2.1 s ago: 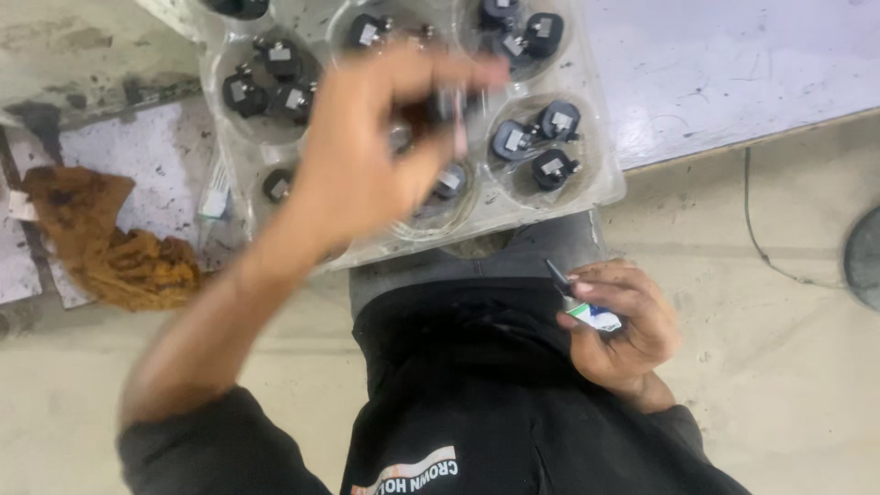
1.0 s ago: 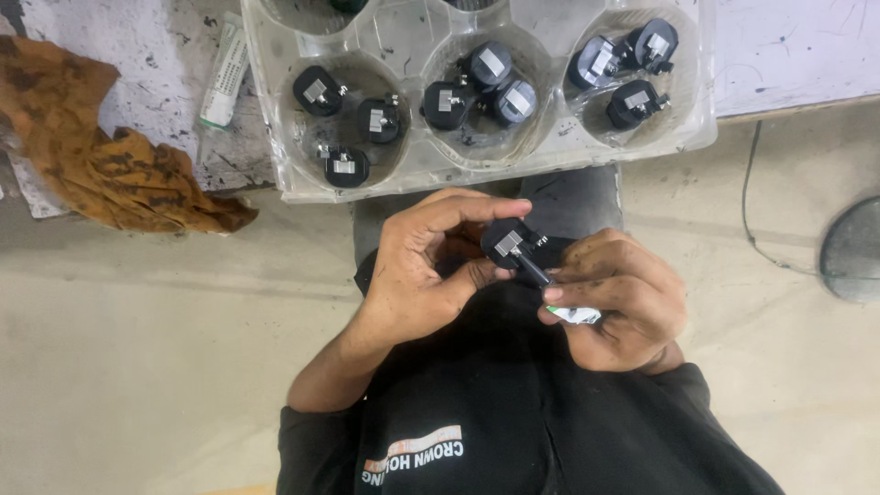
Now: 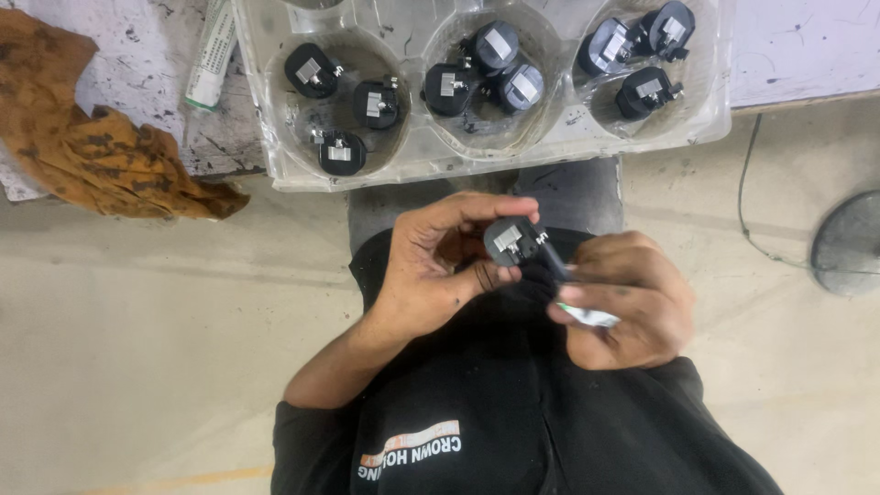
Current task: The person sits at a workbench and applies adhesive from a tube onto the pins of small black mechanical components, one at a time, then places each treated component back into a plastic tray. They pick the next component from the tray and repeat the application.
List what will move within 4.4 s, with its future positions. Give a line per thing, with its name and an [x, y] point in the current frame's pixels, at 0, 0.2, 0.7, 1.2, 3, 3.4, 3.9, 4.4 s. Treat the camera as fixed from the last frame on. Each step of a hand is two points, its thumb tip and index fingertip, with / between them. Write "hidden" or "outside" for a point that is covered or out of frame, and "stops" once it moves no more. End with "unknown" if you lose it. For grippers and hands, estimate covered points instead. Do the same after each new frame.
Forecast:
adhesive tube with black nozzle: [573, 301] [597, 318] [572, 309] [566, 309] [742, 173] outside outside outside
small black coil with pins: [510, 241] [523, 257] [518, 269] [515, 267] hidden hidden hidden hidden
left hand: [521, 274]/[524, 211] [514, 287]/[530, 229] [503, 293]/[527, 243] [498, 285]/[526, 246] unknown
right hand: [548, 303]/[570, 286] [565, 329]/[588, 306] [560, 300]/[574, 295] [544, 301]/[566, 296] [721, 174]/[747, 163] outside outside outside

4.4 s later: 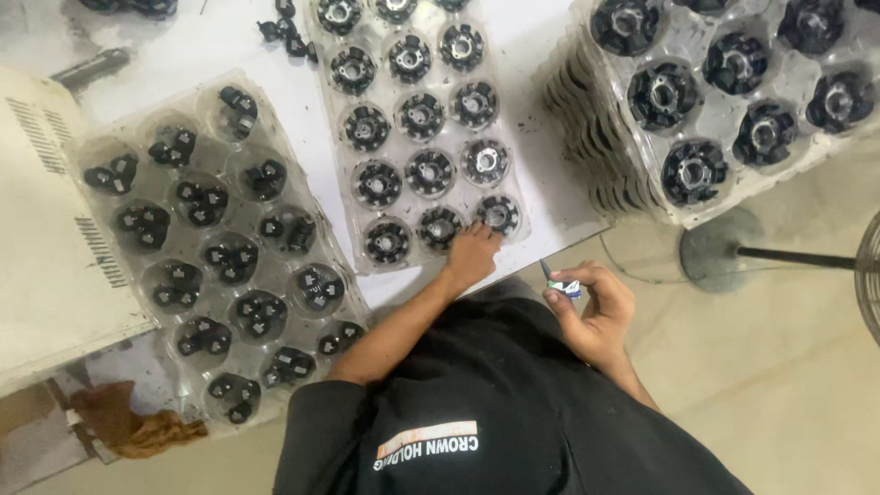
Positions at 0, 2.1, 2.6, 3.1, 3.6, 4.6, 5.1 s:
adhesive tube with black nozzle: [561, 285] hidden hidden hidden hidden hidden [819, 206]
clear plastic tray of ring stators: [418, 117] [428, 109] [425, 106] [488, 76] [697, 46] [740, 44] [782, 37]
black ring stator with metal hub: [386, 242] [383, 247] [330, 221] [283, 162] [508, 24] [594, 20] outside
black ring stator with metal hub: [377, 183] [376, 179] [350, 145] [381, 65] outside outside outside
black ring stator with metal hub: [440, 227] [438, 232] [401, 226] [407, 211] [585, 114] [636, 106] [692, 73]
black ring stator with metal hub: [429, 172] [428, 170] [413, 158] [473, 117] [654, 66] [719, 58] [785, 26]
left hand: [497, 245]/[500, 236] [426, 242]/[412, 245] [385, 249]/[364, 244] [341, 252]/[316, 222] [528, 124]/[516, 85] [649, 127]/[579, 91] [657, 116]/[601, 60]

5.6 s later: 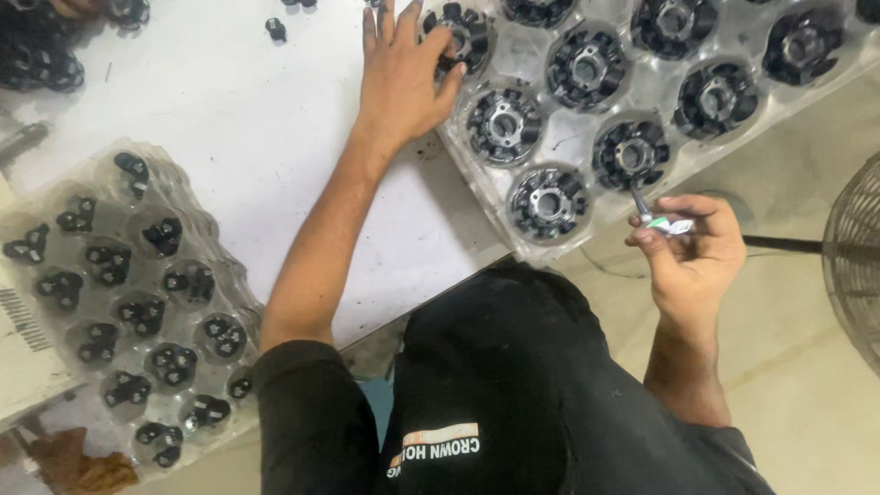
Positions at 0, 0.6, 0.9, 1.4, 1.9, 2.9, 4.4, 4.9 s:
adhesive tube with black nozzle: [663, 223] [671, 176] [587, 243] [568, 298] [582, 298] [598, 296] [643, 280] [656, 259]
black ring stator with metal hub: [458, 41] [450, 125] [416, 197] [488, 247] [519, 252] [498, 246] [469, 181] [465, 125]
left hand: [458, 73]/[447, 53] [443, 144]/[438, 133] [394, 230]/[388, 158] [441, 277]/[496, 224] [492, 275]/[534, 224] [447, 245]/[486, 205] [408, 180]/[453, 140] unknown
right hand: [640, 226]/[662, 206] [644, 189]/[660, 166] [571, 255]/[578, 235] [555, 305]/[560, 291] [570, 299]/[575, 294] [578, 299]/[580, 287] [631, 287]/[635, 268] [644, 263]/[651, 249]

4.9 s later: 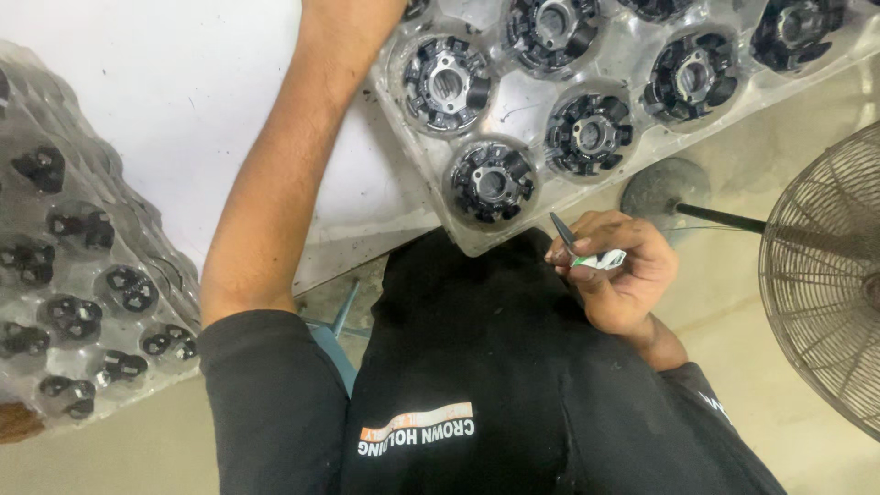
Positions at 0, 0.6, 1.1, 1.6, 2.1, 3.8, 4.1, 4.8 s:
adhesive tube with black nozzle: [590, 257] [665, 238] [543, 285] [556, 286] [554, 286] [559, 281] [618, 258] [635, 252]
black ring stator with metal hub: [389, 76] outside outside hidden hidden hidden hidden hidden
black ring stator with metal hub: hidden [490, 42] [439, 188] [467, 253] [470, 232] [481, 212] hidden hidden
right hand: [576, 261]/[587, 245] [644, 246]/[660, 221] [529, 290]/[530, 272] [545, 278]/[540, 279] [540, 277]/[537, 280] [549, 270]/[543, 270] [602, 266]/[604, 245] [609, 247]/[626, 240]

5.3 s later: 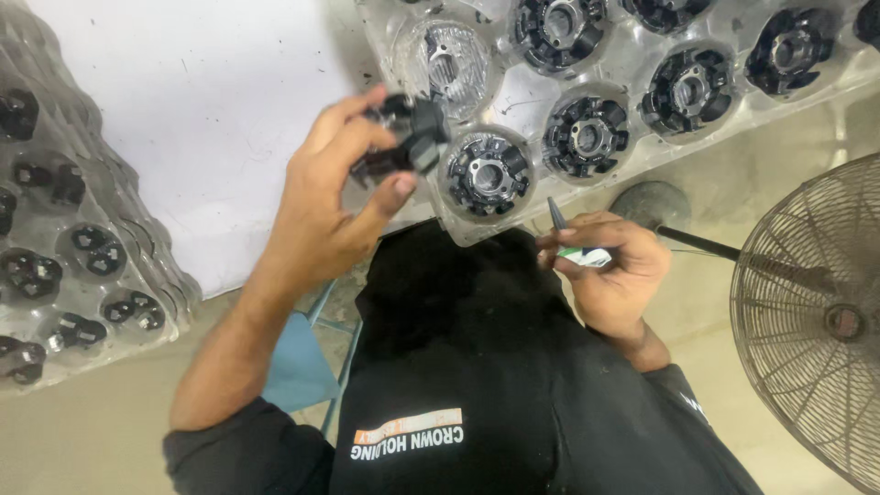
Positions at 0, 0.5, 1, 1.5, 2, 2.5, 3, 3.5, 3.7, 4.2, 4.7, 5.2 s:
adhesive tube with black nozzle: [579, 253] [519, 294] [519, 304] [522, 312] [520, 314] [536, 293] [527, 284] [528, 278] [527, 267] [606, 234] [650, 247] [648, 246]
black ring stator with metal hub: [399, 138] [360, 225] [403, 273] [421, 267] [422, 252] [421, 227] [432, 219] [433, 211] [437, 201] [466, 67] [440, 72] [440, 72]
black ring stator with metal hub: [560, 25] [560, 25] [560, 25] [560, 25] [560, 25] [560, 25] [560, 25] [560, 25] [560, 25] [560, 25] [572, 37] [551, 134]
left hand: [408, 188]/[388, 165] [346, 265]/[373, 137] [409, 298]/[458, 227] [425, 285]/[480, 226] [397, 250]/[459, 208] [374, 193]/[441, 180] [390, 181]/[459, 170] [392, 168]/[464, 164] [392, 160]/[463, 155] [473, 21]/[479, 19] [543, 51]/[552, 30] [532, 197]/[523, 116]
right hand: [557, 252]/[566, 239] [495, 295]/[505, 281] [503, 314]/[509, 296] [501, 321]/[513, 307] [499, 325]/[512, 312] [509, 287]/[524, 277] [509, 277]/[517, 276] [507, 275]/[516, 273] [511, 263]/[518, 259] [589, 242]/[605, 218] [663, 264]/[648, 229] [640, 255]/[638, 232]

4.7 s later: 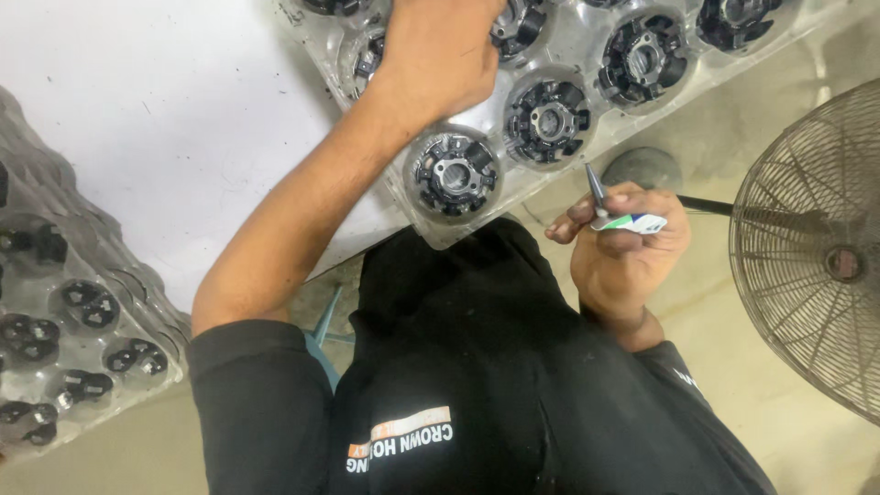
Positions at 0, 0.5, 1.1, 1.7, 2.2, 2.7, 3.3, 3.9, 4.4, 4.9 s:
adhesive tube with black nozzle: [623, 221] [621, 221] [515, 285] [522, 296] [516, 300] [535, 288] [528, 283] [523, 272] [580, 221] [624, 200]
black ring stator with metal hub: [514, 22] [486, 131] [402, 227] [428, 262] [418, 248] [406, 229] [436, 218] [428, 212] [462, 64] hidden
left hand: [491, 39]/[495, 17] [485, 194]/[464, 114] [384, 259]/[431, 180] [431, 297]/[471, 219] [417, 280]/[460, 210] [351, 206]/[417, 166] [382, 176]/[445, 165] [375, 167]/[441, 162] [415, 47]/[457, 26] unknown
right hand: [637, 237]/[619, 203] [613, 231]/[609, 208] [494, 285]/[501, 272] [505, 297]/[520, 288] [500, 306]/[515, 293] [520, 295]/[524, 270] [509, 271]/[517, 274] [508, 266]/[513, 266] [576, 235]/[578, 213] [624, 210]/[622, 186]

